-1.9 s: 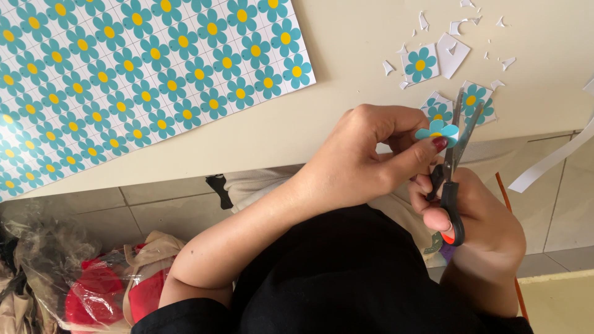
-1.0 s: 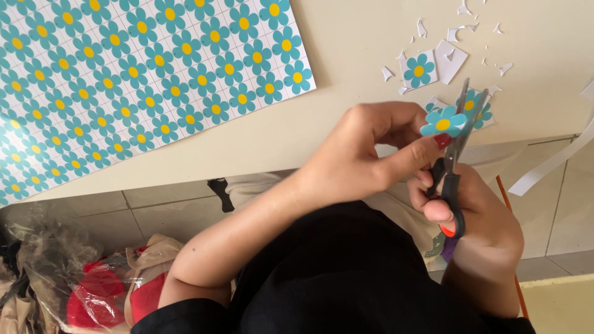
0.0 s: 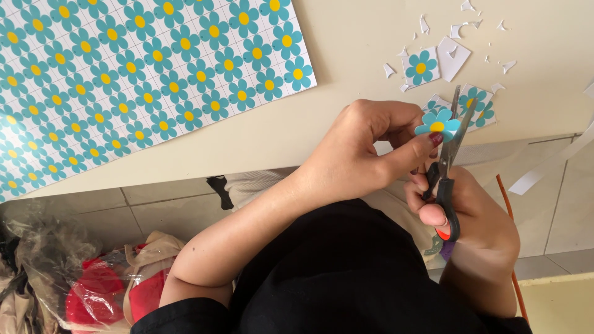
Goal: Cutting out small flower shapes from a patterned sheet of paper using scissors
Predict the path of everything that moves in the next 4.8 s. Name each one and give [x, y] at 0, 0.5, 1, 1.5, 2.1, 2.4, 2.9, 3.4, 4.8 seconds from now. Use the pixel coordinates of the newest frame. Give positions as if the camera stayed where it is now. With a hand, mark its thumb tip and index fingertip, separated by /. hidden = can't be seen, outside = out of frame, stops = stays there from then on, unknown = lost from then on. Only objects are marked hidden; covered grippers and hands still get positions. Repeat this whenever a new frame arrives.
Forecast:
teal paper flower cutout: [437, 127] [434, 131] [432, 132] [433, 132] [435, 130] [433, 131] [429, 134] stops
left hand: [437, 141]/[400, 162] [433, 144]/[390, 160] [426, 142]/[383, 155] [427, 141]/[385, 156] [431, 141]/[395, 159] [432, 145]/[402, 165] [429, 147]/[389, 163] [419, 150]/[393, 166] [422, 156]/[406, 171]
right hand: [428, 210]/[429, 210] [418, 212]/[436, 216] [416, 218]/[430, 198] [412, 214]/[426, 197] [416, 212]/[426, 198] [415, 211]/[429, 198] [410, 216]/[425, 199] [425, 224]/[430, 204] [416, 221]/[429, 202]

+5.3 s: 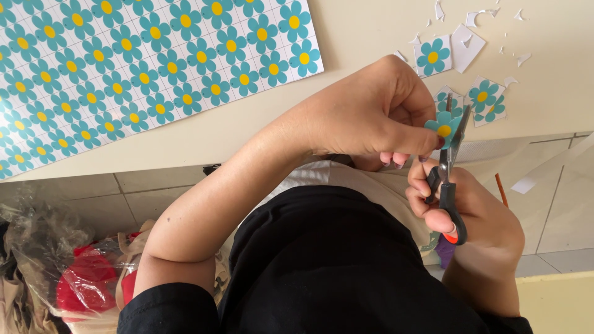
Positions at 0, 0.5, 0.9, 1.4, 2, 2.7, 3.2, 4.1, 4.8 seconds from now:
black and orange scissors: [445, 170] [445, 170] [443, 170] [440, 171] [585, 144] outside [579, 115] [593, 120] [446, 176]
teal paper flower cutout: [444, 131] [443, 130] [441, 131] [439, 134] [441, 134] [476, 88] [458, 97] [462, 90] [456, 92]
left hand: [432, 148]/[413, 163] [431, 146]/[414, 164] [425, 146]/[400, 162] [424, 150]/[398, 162] [440, 150]/[412, 163] [429, 114]/[448, 108] [437, 122]/[442, 123] [436, 108]/[439, 103] [426, 107]/[425, 110]
right hand: [412, 213]/[435, 197] [415, 212]/[433, 200] [430, 216]/[434, 201] [416, 218]/[434, 203] [497, 162]/[528, 141] [493, 92]/[551, 105] [472, 105]/[513, 116] [478, 93]/[525, 114] [441, 232]/[422, 213]

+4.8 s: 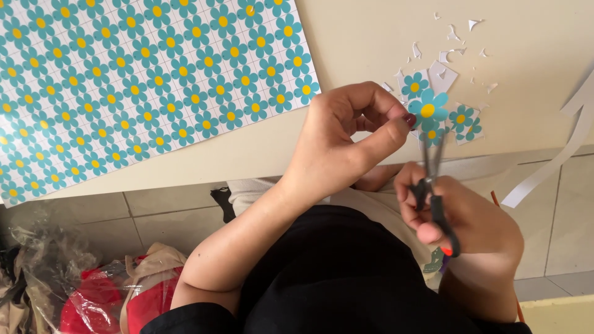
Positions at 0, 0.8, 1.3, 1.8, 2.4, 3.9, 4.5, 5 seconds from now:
black and orange scissors: [431, 184] [428, 177] [430, 177] [432, 176] [436, 176] [437, 173] [448, 179] [559, 118]
teal paper flower cutout: [428, 110] [434, 137] [437, 137] [439, 136] [445, 135] [447, 131] [442, 109] [443, 139]
left hand: [405, 123]/[405, 125] [418, 150]/[412, 154] [416, 153]/[413, 158] [419, 152]/[415, 159] [421, 155]/[419, 158] [426, 154]/[422, 156] [424, 125]/[420, 130] [431, 145]/[419, 155]
right hand: [427, 231]/[414, 220] [417, 223]/[422, 222] [402, 222]/[429, 220] [409, 222]/[431, 218] [408, 213]/[427, 217] [423, 212]/[424, 216] [425, 196]/[407, 190] [451, 131]/[502, 126]

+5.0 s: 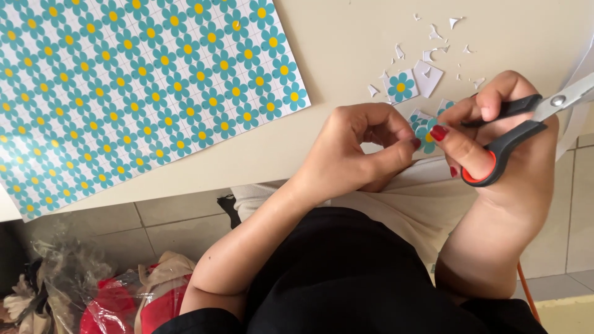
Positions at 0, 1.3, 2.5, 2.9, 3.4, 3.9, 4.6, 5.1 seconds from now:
black and orange scissors: [543, 109] [593, 127] [534, 139] [555, 131] [535, 124] [431, 170] [433, 172] [433, 175]
teal paper flower cutout: [429, 136] [473, 114] [432, 126] [423, 136] [418, 127] [425, 135] [425, 146] [423, 147]
left hand: [415, 143]/[404, 154] [389, 113]/[393, 100] [409, 128]/[402, 142] [400, 133]/[401, 141] [401, 125]/[389, 143] [411, 131]/[399, 148] [414, 143]/[403, 155] [412, 144]/[400, 155]
right hand: [439, 128]/[488, 121] [484, 106]/[555, 114] [433, 132]/[481, 134] [450, 133]/[496, 128] [497, 155]/[476, 131] [438, 220]/[424, 206] [436, 219]/[435, 212] [404, 218]/[426, 209]

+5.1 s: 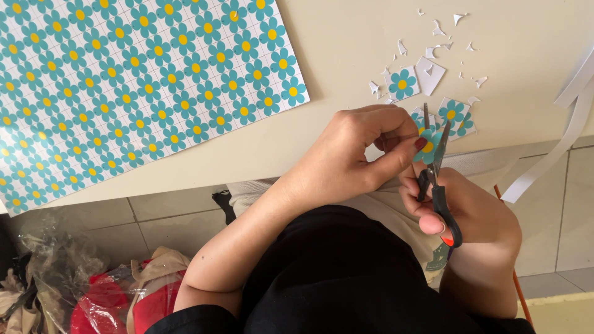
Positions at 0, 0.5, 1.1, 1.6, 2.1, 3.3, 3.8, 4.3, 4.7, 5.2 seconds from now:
black and orange scissors: [433, 174] [434, 177] [516, 130] [533, 114] [535, 126] [527, 136] [509, 129] [448, 186] [421, 210] [423, 201]
teal paper flower cutout: [427, 147] [429, 150] [422, 161] [435, 127] [443, 122] [443, 146] [421, 156] [413, 151] [417, 167] [419, 167]
left hand: [416, 144]/[403, 154] [417, 144]/[402, 157] [421, 154]/[401, 167] [414, 141]/[412, 151] [409, 141]/[419, 146] [423, 164]/[427, 162] [413, 142]/[406, 156] [405, 133]/[396, 145] [427, 149]/[409, 157] [424, 148]/[410, 156]
right hand: [403, 218]/[426, 209] [414, 223]/[432, 211] [449, 161]/[439, 155] [448, 127]/[462, 142] [454, 129]/[463, 143] [455, 153]/[453, 157] [434, 154]/[441, 160] [431, 237]/[407, 217] [421, 259]/[420, 236] [431, 240]/[420, 222]

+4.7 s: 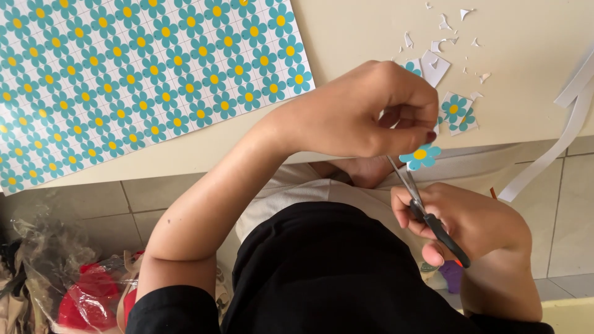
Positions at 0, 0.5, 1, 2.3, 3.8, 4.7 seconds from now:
teal paper flower cutout: [420, 155] [421, 157] [420, 164] [422, 175] stops
left hand: [430, 137]/[412, 145] [426, 138]/[412, 145] [423, 146]/[412, 153] [436, 165]/[422, 166] [431, 167]/[416, 165] [434, 160]/[419, 164]
right hand: [418, 254]/[417, 230] [428, 235]/[418, 217] [428, 241]/[418, 223] [423, 255]/[411, 228] [419, 251]/[421, 229] [416, 245]/[423, 224]

